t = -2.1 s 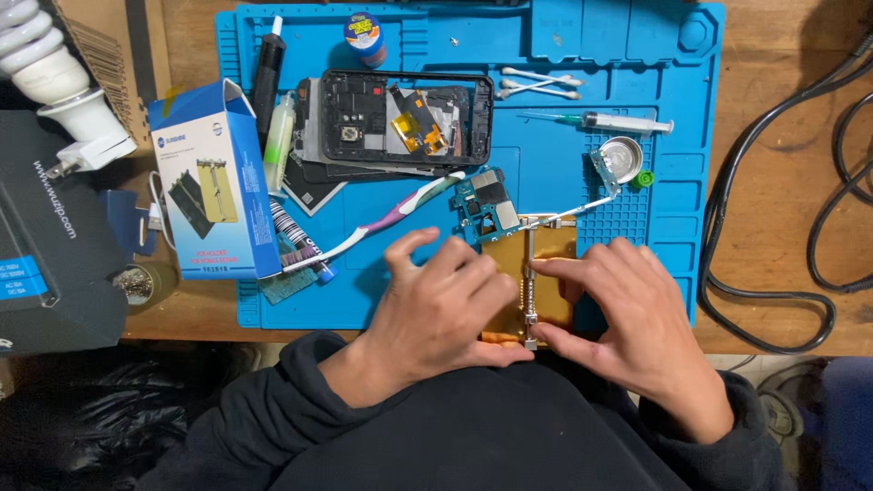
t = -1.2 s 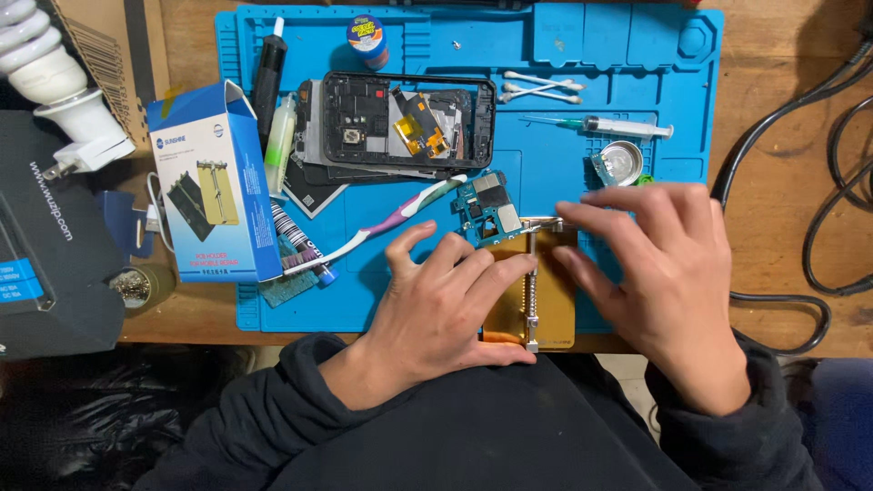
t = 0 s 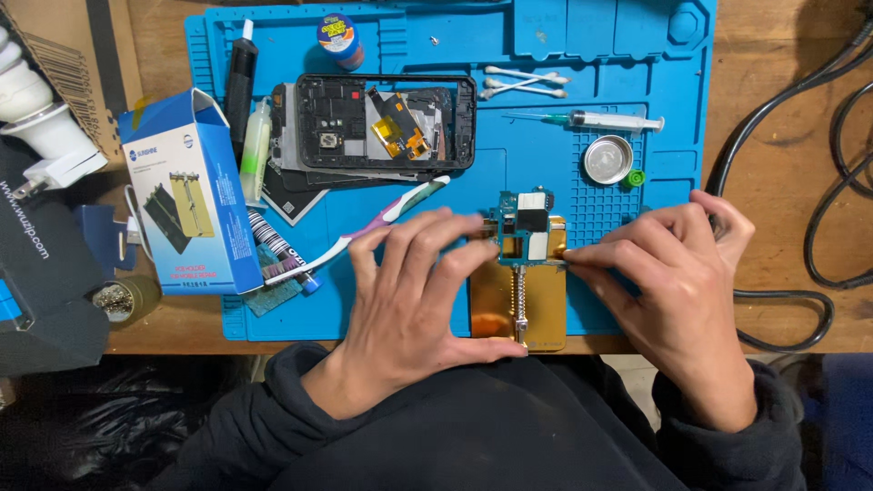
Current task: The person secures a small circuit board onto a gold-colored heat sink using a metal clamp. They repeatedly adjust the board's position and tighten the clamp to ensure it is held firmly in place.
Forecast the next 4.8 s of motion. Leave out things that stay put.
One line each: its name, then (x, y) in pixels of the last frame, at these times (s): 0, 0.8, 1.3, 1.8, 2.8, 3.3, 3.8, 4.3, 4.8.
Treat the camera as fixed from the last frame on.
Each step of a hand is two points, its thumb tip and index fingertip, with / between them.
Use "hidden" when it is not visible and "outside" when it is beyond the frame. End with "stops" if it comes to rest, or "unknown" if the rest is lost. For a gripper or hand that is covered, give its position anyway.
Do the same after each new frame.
small teal circuit board: (524, 228) (539, 233) (536, 235) (536, 239) (535, 241) (530, 253) (525, 260) stops
left hand: (529, 355)/(490, 246) (532, 374)/(515, 220) (523, 369)/(509, 228) (521, 369)/(509, 231) (520, 368)/(510, 234) (529, 361)/(513, 255) (532, 354)/(513, 272) (528, 358)/(505, 279) (528, 363)/(504, 281)
right hand: (573, 260)/(577, 253) (586, 261)/(586, 258) (534, 293)/(572, 175) (527, 283)/(543, 191) (527, 287)/(559, 203) (526, 293)/(556, 213) (529, 301)/(550, 221) (528, 307)/(549, 223) (529, 310)/(549, 225)

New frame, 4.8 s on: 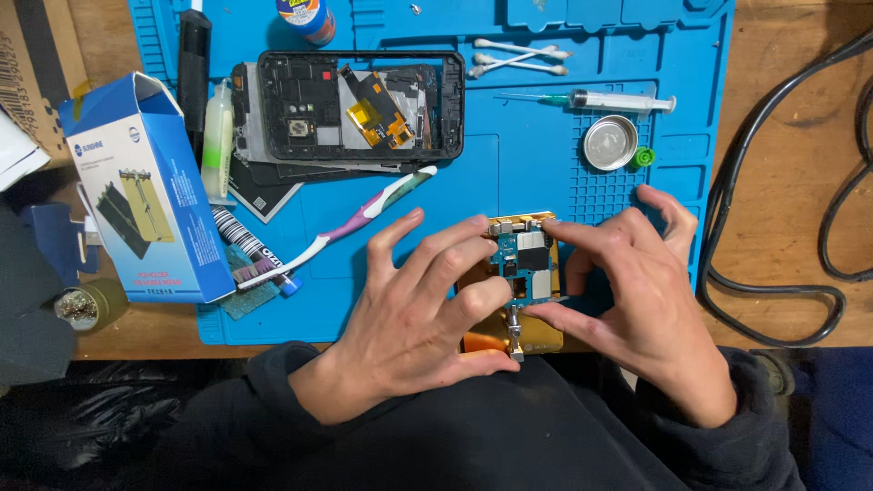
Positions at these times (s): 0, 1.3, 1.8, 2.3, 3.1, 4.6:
small teal circuit board: (524, 266) (526, 230) (509, 243) (512, 245) (509, 245) (514, 262)
left hand: (526, 368)/(501, 286) (518, 373)/(508, 255) (531, 374)/(496, 246) (525, 378)/(507, 257) (526, 371)/(501, 256) (525, 358)/(501, 283)
right hand: (528, 312)/(550, 222) (538, 265)/(557, 190) (531, 281)/(534, 197) (533, 285)/(540, 204) (512, 303)/(556, 273) (499, 318)/(545, 225)

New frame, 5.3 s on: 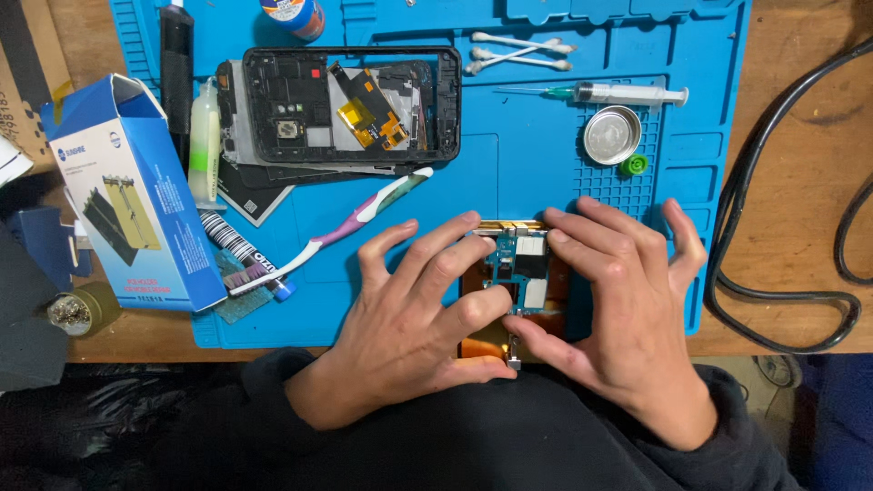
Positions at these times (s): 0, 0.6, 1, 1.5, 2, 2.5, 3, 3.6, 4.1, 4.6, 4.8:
small teal circuit board: (520, 271) (519, 273) (521, 274) (521, 280) (524, 285) stops
gold board holder with metal clamp: (513, 293) (514, 293) (514, 293) (514, 298) (517, 303) (519, 311) stops
left hand: (523, 372)/(499, 300) (523, 372)/(500, 300) (527, 369)/(499, 298) (528, 374)/(499, 306) (531, 379)/(502, 310) (532, 385)/(504, 317) (531, 389)/(501, 308) (523, 392)/(503, 302) (526, 391)/(509, 293) (529, 400)/(487, 257) (530, 401)/(491, 255)
right hand: (507, 320)/(555, 241) (521, 320)/(544, 253) (521, 320)/(547, 222) (521, 325)/(534, 232) (523, 332)/(535, 241) (521, 334)/(533, 250) (520, 336)/(544, 246) (563, 265)/(571, 244) (569, 261)/(580, 240) (513, 369)/(562, 306) (513, 365)/(562, 309)

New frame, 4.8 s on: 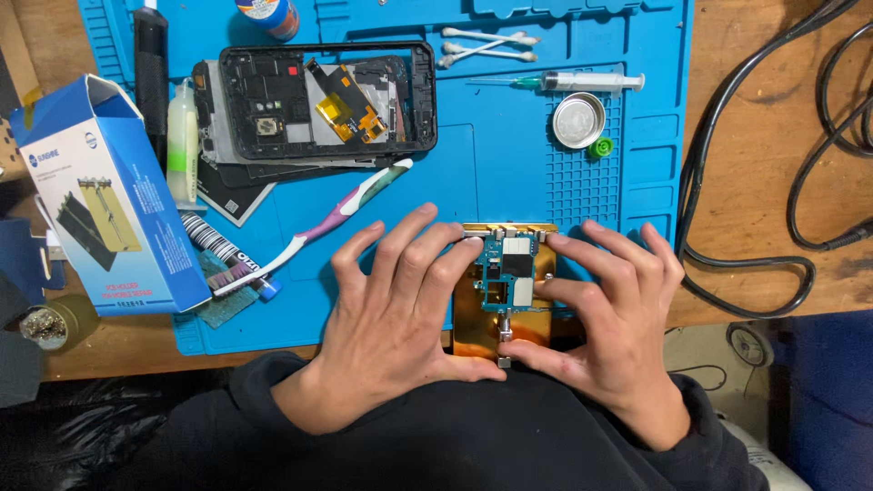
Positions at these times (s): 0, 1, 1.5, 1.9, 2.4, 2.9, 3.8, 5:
left hand: (518, 378)/(471, 240) (518, 377)/(474, 239) (517, 369)/(479, 242) (514, 370)/(479, 238) (513, 371)/(487, 236) (517, 368)/(485, 237) (503, 376)/(489, 231) (512, 385)/(487, 238)
right hand: (500, 346)/(543, 289) (493, 346)/(543, 263) (488, 346)/(548, 265) (490, 346)/(546, 263) (492, 348)/(551, 267) (492, 353)/(550, 266) (495, 357)/(553, 264) (508, 360)/(549, 300)

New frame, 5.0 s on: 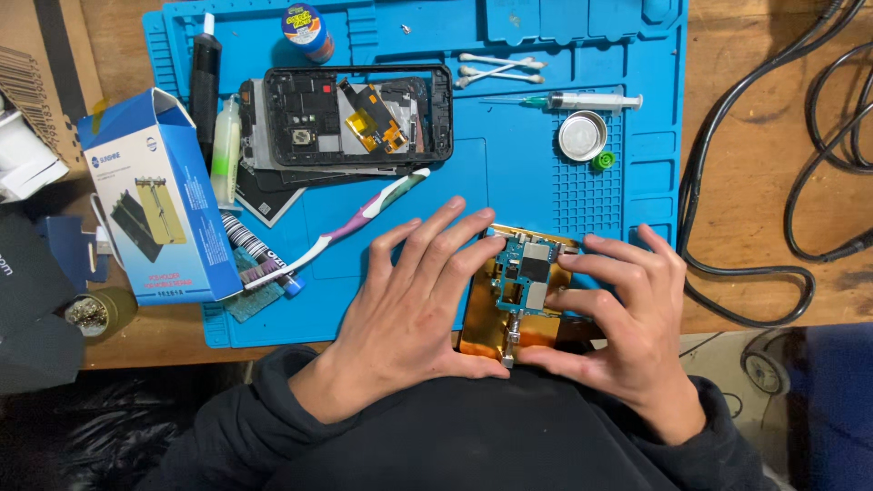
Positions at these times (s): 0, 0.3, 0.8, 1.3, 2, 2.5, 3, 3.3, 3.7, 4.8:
small teal circuit board: (525, 274) (524, 274) (497, 266) (485, 262) (485, 260) (486, 261) (491, 261) (490, 263) stops
gold board holder with metal clamp: (517, 296) (517, 296) (497, 287) stops
left hand: (519, 380)/(496, 238) (517, 376)/(496, 242) (512, 352)/(462, 242) (508, 363)/(449, 236) (505, 350)/(453, 232) (500, 366)/(451, 238) (503, 357)/(458, 238) (505, 356)/(460, 239) stops
right hand: (515, 356)/(554, 298) (508, 354)/(558, 287) (492, 337)/(531, 279) (486, 335)/(522, 286) (474, 332)/(526, 284) (475, 332)/(529, 292) (474, 336)/(530, 297) (474, 338)/(528, 296) (477, 340)/(551, 304) (477, 344)/(558, 305)

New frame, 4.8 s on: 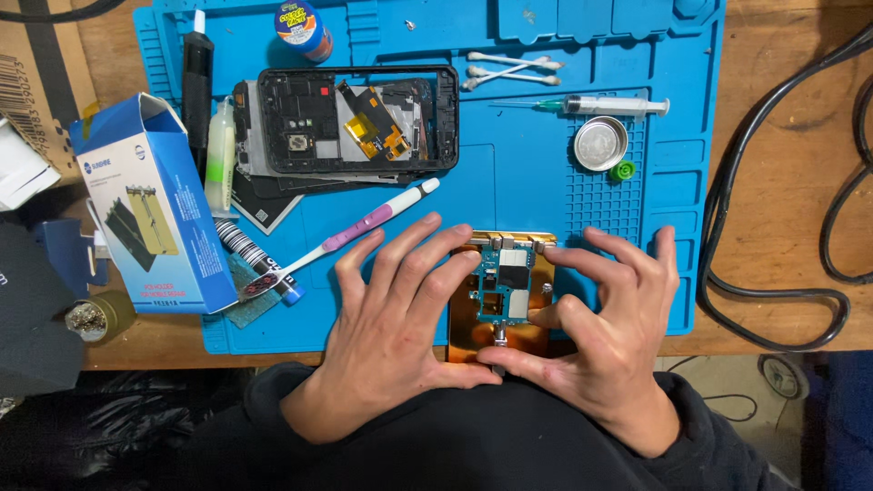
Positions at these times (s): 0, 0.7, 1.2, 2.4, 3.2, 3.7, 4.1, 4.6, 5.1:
right hand: (483, 365)/(572, 327) (480, 366)/(573, 332) (481, 368)/(568, 326) (484, 368)/(567, 339) (488, 368)/(573, 340) (488, 369)/(565, 334) (488, 359)/(565, 330) (491, 362)/(547, 307) (534, 330)/(550, 322)

